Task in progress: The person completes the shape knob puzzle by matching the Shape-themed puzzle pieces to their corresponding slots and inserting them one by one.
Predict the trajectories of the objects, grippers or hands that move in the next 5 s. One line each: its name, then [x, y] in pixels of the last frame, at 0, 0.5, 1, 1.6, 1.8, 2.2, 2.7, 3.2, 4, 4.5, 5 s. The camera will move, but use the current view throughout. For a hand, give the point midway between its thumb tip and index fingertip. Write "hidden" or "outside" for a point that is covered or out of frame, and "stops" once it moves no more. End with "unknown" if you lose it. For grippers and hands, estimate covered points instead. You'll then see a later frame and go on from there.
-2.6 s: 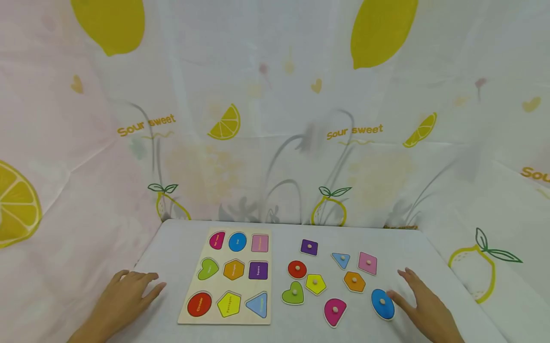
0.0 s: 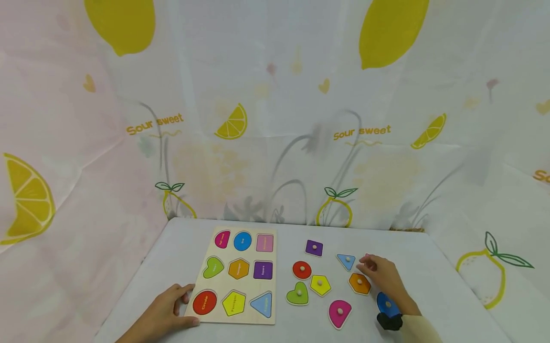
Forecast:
light blue triangle knob piece: [346, 261] [346, 261] [347, 261] [346, 261] [345, 261] [343, 262] [340, 265] [336, 268] [320, 275] [309, 282] [299, 288]
right hand: [355, 267] [350, 269] [346, 266] [344, 261] [344, 261] [342, 262] [340, 265] [334, 267] [317, 275] [306, 281] [295, 287]

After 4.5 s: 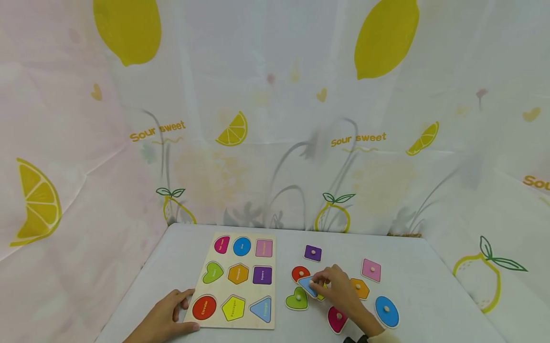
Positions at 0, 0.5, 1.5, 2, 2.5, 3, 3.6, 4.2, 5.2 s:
light blue triangle knob piece: [308, 286] [298, 292] [277, 302] [269, 309] [264, 312] stops
right hand: [305, 285] [295, 291] [272, 300] [265, 308] [259, 314] [257, 312] [257, 311] [257, 310] [294, 291]

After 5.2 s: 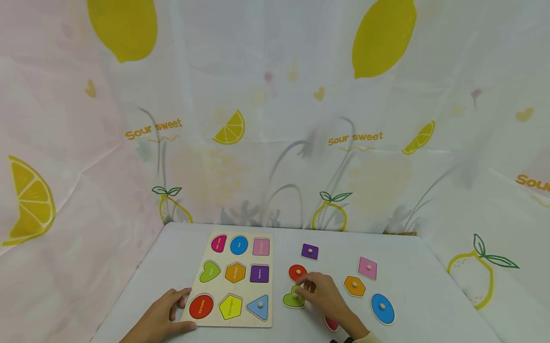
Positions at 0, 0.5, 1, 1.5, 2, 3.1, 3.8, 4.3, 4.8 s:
yellow pentagon knob piece: [316, 288] [316, 288] [315, 288] [316, 288] [315, 288] [306, 287] [293, 289] [283, 292] [273, 295]
right hand: [291, 290] [308, 286] [313, 289] [312, 288] [310, 287] [301, 287] [288, 289] [278, 291] [267, 294]

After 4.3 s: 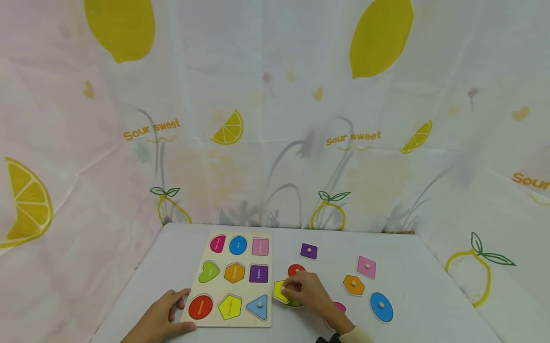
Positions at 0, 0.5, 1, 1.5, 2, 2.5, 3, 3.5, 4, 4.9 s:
yellow pentagon knob piece: [283, 292] [272, 295] [262, 298] [253, 300] [240, 303] [234, 306] stops
right hand: [277, 291] [267, 294] [256, 297] [246, 300] [233, 303] [227, 306] [223, 308] [222, 309] [228, 303] [263, 280]

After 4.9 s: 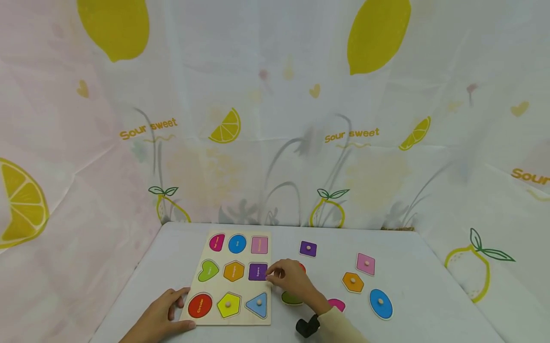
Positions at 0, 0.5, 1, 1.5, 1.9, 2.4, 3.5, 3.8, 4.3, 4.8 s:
red circle knob piece: [302, 268] [302, 268] [302, 268] [296, 271] [295, 270] [295, 269] [277, 274] [268, 276] [250, 281] [232, 287]
right hand: [262, 278] [280, 270] [289, 269] [292, 272] [291, 272] [291, 270] [272, 275] [263, 277] [245, 282] [228, 288]

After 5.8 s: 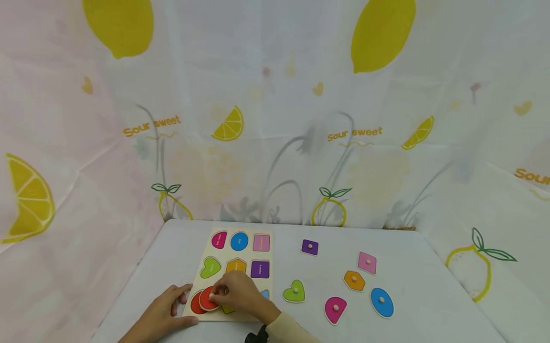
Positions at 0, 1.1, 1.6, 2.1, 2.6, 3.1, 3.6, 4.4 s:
right hand: [205, 300] [195, 303] [196, 302] [226, 277] [253, 265] [281, 254] [299, 249] [307, 248]

